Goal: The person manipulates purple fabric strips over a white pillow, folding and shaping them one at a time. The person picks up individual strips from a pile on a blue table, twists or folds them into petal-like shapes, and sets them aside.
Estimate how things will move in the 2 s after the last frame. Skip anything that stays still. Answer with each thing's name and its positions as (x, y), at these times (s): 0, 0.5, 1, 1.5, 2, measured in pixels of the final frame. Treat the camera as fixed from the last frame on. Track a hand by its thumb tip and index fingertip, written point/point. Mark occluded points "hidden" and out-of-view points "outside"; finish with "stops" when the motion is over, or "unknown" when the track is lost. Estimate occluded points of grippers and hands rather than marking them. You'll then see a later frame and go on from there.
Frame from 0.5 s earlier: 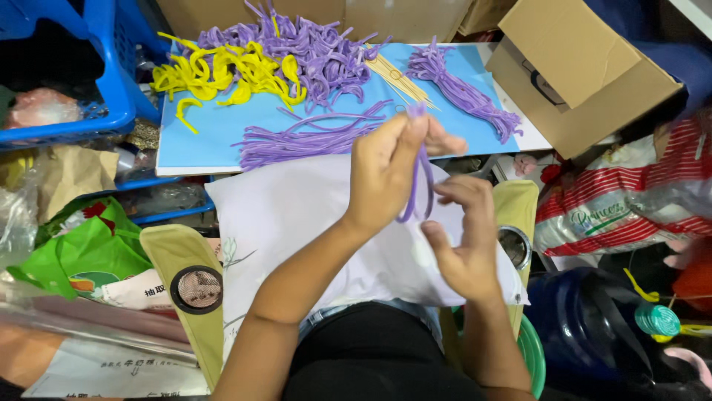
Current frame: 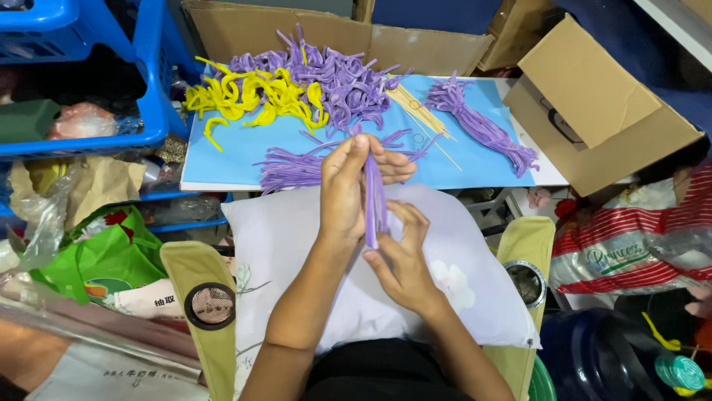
folded purple strip bundle: (373, 192) (364, 209) (356, 164) (344, 214) (361, 207)
left hand: (360, 137)/(379, 152) (345, 148)/(358, 162) (354, 158)/(372, 168) (303, 164)/(325, 169) (326, 155)/(346, 161)
right hand: (365, 251)/(371, 243) (368, 258)/(373, 255) (372, 203)/(362, 213) (363, 232)/(362, 256) (382, 226)/(376, 235)

